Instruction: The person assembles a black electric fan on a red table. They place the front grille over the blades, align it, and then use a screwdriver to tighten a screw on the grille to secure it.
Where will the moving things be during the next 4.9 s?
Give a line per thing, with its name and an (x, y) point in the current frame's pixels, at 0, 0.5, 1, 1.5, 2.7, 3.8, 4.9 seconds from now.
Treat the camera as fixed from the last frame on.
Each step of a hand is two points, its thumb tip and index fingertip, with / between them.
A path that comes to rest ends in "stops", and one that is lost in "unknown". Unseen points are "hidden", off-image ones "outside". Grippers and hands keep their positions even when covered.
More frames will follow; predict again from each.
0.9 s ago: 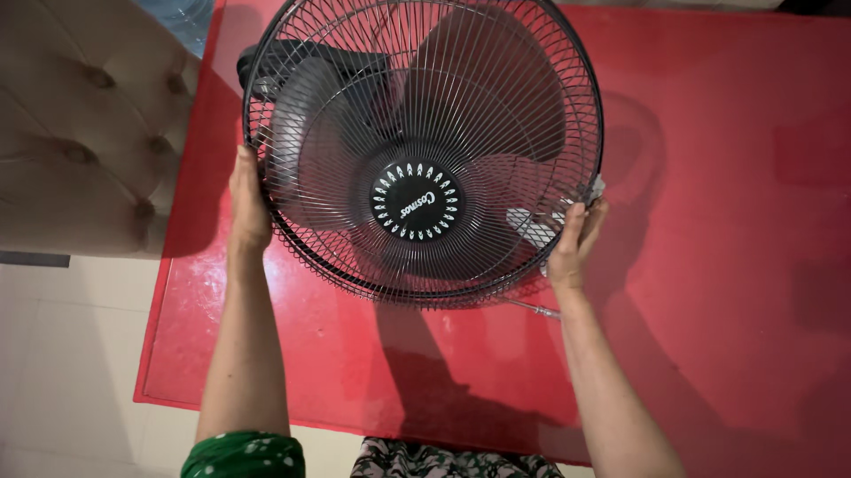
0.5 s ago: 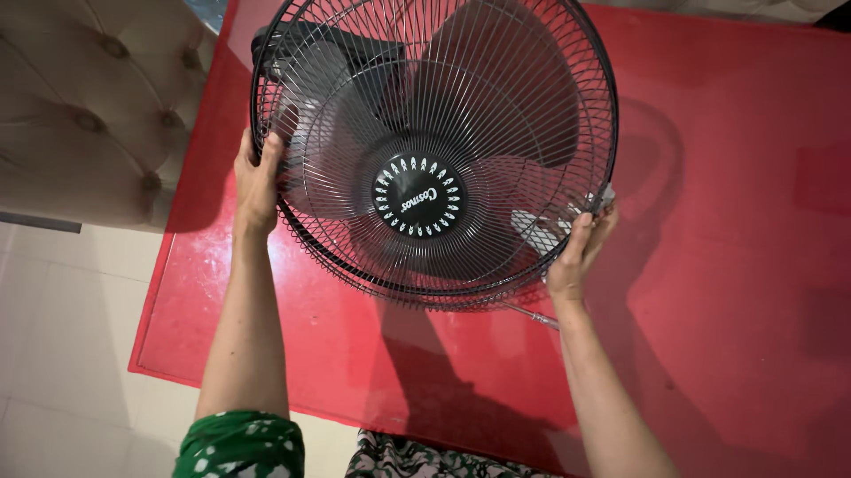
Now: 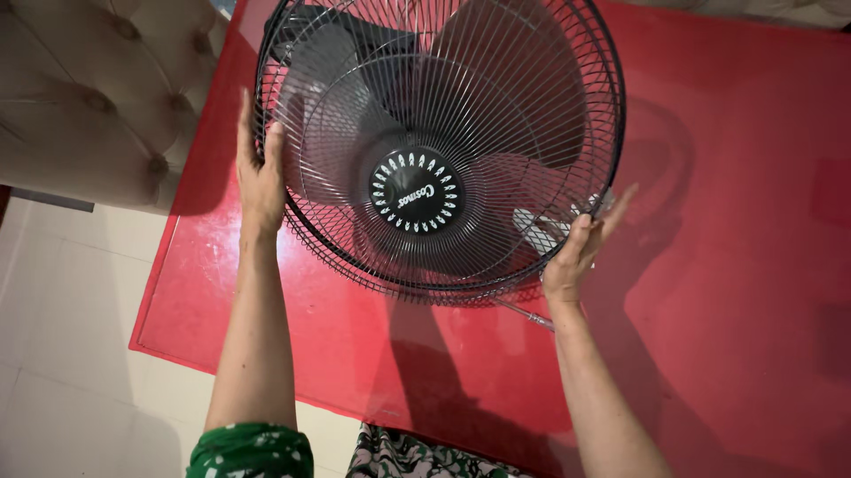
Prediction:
black wire front fan grille: (431, 146) (431, 140) (429, 151) (409, 181) (434, 163) (409, 159) (406, 133)
left hand: (277, 123)/(244, 86) (288, 97)/(256, 60) (274, 129)/(254, 119) (263, 201)/(187, 141) (387, 72)/outside (299, 252)/(290, 241) (309, 261)/(313, 269)
right hand: (585, 217)/(627, 187) (545, 226)/(607, 190) (568, 206)/(628, 162) (548, 227)/(608, 164) (572, 219)/(617, 181) (484, 70)/outside (505, 22)/outside

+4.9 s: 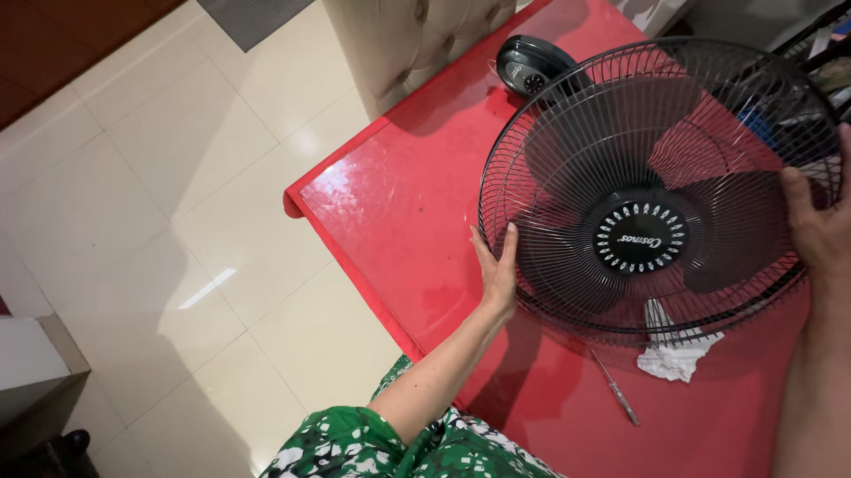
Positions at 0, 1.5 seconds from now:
left hand: (510, 229)/(471, 230) (509, 226)/(500, 224)
right hand: (784, 190)/(820, 175) (833, 144)/(839, 142)

